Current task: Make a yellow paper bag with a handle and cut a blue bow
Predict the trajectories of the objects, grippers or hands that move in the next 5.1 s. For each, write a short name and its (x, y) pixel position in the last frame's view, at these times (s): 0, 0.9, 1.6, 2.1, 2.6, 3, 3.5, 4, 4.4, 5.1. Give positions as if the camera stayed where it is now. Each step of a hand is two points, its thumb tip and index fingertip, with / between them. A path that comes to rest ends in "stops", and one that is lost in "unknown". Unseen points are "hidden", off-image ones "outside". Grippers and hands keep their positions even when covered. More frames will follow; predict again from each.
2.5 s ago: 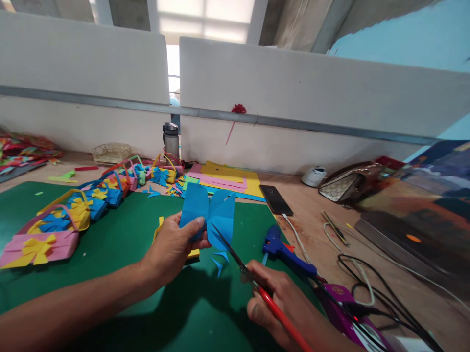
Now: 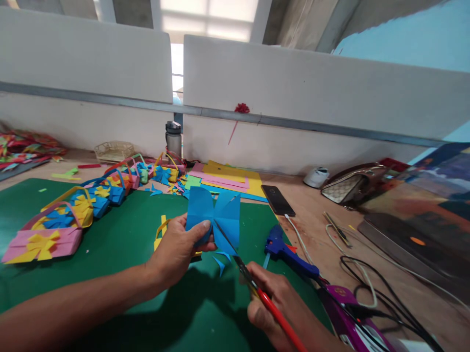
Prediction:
red and yellow handled scissors: (254, 284) (253, 283) (268, 301) (287, 319) (278, 312) (277, 310) (273, 308) stops
blue paper bow cutout: (213, 220) (214, 221) (207, 208) (216, 237) (217, 241) (217, 241) (217, 243) stops
left hand: (218, 219)/(210, 223) (217, 220)/(209, 225) (209, 207)/(203, 209) (216, 234)/(207, 235) (217, 239)/(206, 239) (219, 240)/(207, 240) (218, 242)/(205, 246) (217, 244)/(205, 245) stops
right hand: (244, 302)/(248, 294) (241, 290)/(250, 294) (266, 344)/(255, 314) (283, 343)/(268, 323) (263, 326)/(263, 317) (262, 328)/(267, 319) (255, 320)/(272, 320) stops

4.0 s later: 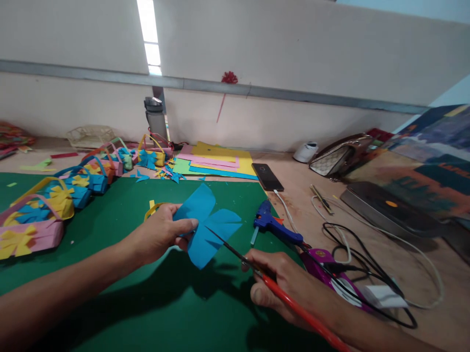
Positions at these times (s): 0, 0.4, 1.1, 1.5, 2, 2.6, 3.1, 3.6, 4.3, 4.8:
left hand: (204, 222)/(193, 224) (205, 223)/(195, 225) (204, 224)/(195, 224) (205, 224)/(195, 223) (204, 223)/(195, 224) (204, 223)/(195, 224) (203, 221)/(194, 223) (203, 216)/(193, 218) stops
right hand: (243, 287)/(260, 286) (242, 288)/(260, 285) (244, 288)/(260, 286) (243, 290)/(261, 286) (242, 291)/(259, 286) (246, 294)/(259, 284) (246, 303)/(255, 281) (252, 310)/(254, 278) (249, 301)/(246, 276) (248, 288)/(244, 270)

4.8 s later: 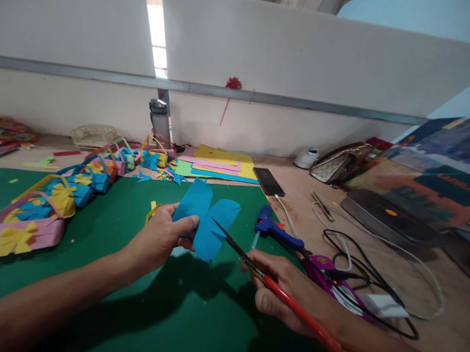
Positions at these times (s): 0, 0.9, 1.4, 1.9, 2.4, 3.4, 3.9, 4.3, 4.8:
red and yellow handled scissors: (259, 274) (259, 273) (258, 269) (260, 268) (261, 267) (256, 271) (228, 269) (246, 251) (255, 237)
blue paper bow cutout: (205, 217) (205, 219) (206, 219) (206, 219) (205, 219) (189, 207) (180, 215) (192, 233) (208, 249)
left hand: (206, 216)/(199, 220) (204, 217)/(200, 222) (204, 218)/(201, 223) (205, 218)/(201, 223) (205, 218)/(200, 223) (192, 207)/(186, 209) (176, 216)/(179, 229) (201, 244)/(196, 239) (204, 259)/(208, 239)
right hand: (250, 294)/(245, 275) (247, 279)/(250, 281) (249, 283)/(256, 285) (245, 287)/(262, 284) (245, 292)/(261, 282) (255, 294)/(256, 283) (217, 285)/(219, 268) (222, 265)/(229, 232) (234, 252)/(240, 224)

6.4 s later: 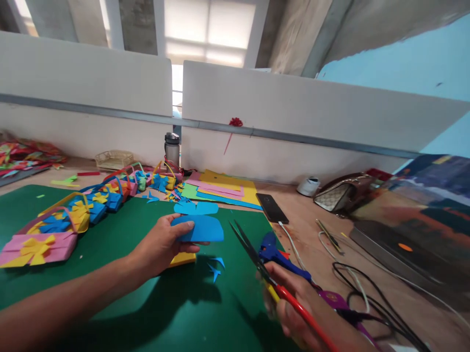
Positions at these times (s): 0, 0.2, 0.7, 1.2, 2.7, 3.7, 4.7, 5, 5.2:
red and yellow handled scissors: (268, 279) (264, 291) (262, 297) (262, 299) (259, 295) (257, 299) (255, 303) stops
blue paper bow cutout: (197, 220) (196, 222) (198, 228) (198, 229) (200, 232) (204, 238) stops
left hand: (196, 223)/(195, 216) (196, 225)/(190, 217) (199, 231)/(194, 222) (200, 232)/(195, 223) (199, 233)/(195, 224) (206, 240)/(203, 235) (207, 243)/(204, 237) stops
right hand: (272, 301)/(255, 285) (258, 308)/(255, 299) (246, 309)/(254, 306) (246, 323)/(253, 308) (257, 320)/(261, 312) (243, 322)/(252, 310) (247, 328)/(253, 311) (242, 327)/(252, 311) (241, 324)/(251, 311)

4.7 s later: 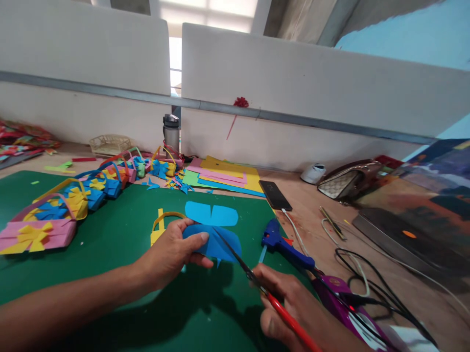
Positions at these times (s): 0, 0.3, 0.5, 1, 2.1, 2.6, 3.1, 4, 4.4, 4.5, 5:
red and yellow handled scissors: (262, 289) (261, 289) (261, 289) (263, 289) (266, 285) (260, 283) (261, 276) (278, 270) (268, 275) (262, 280) (248, 274)
blue paper bow cutout: (211, 229) (213, 230) (212, 229) (212, 229) (214, 231) (207, 240) (213, 251) (199, 211) (199, 210) (199, 210) (195, 208)
left hand: (213, 231)/(209, 225) (216, 232)/(209, 228) (215, 231)/(210, 227) (215, 232)/(211, 227) (199, 215)/(211, 218) (198, 247)/(200, 243) (197, 249)/(200, 256) (199, 212)/(193, 212) (205, 212)/(198, 210) (204, 211)/(197, 209) (200, 210)/(193, 211)
right hand: (254, 313)/(260, 298) (250, 313)/(259, 298) (248, 310)/(258, 297) (247, 302)/(264, 300) (250, 308)/(265, 301) (254, 296)/(261, 287) (251, 291)/(258, 274) (266, 283)/(262, 274) (270, 290)/(247, 276) (263, 296)/(246, 285) (246, 292)/(239, 282)

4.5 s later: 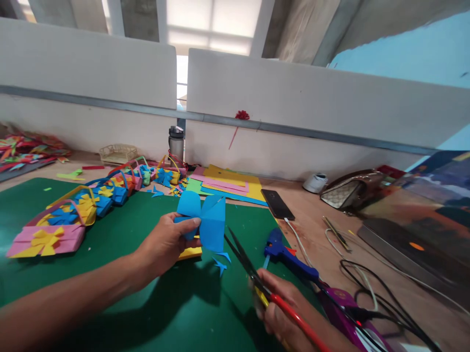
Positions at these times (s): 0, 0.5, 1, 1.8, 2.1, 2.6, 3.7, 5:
red and yellow handled scissors: (264, 288) (250, 282) (248, 281) (249, 283) (249, 282) (251, 284) stops
blue paper bow cutout: (202, 218) (199, 216) (199, 217) (199, 217) (200, 218) (200, 218) (206, 228) (208, 231)
left hand: (207, 219)/(200, 217) (203, 218)/(197, 218) (201, 219)/(191, 219) (203, 218)/(193, 218) (205, 218)/(193, 219) (205, 218)/(195, 220) (212, 226)/(205, 231) (213, 231)/(208, 237)
right hand: (264, 304)/(248, 294) (248, 299)/(241, 291) (237, 297)/(238, 287) (236, 288)/(242, 291) (239, 290)/(242, 290) (242, 296)/(251, 293) (245, 306)/(249, 294) (244, 304)/(257, 300)

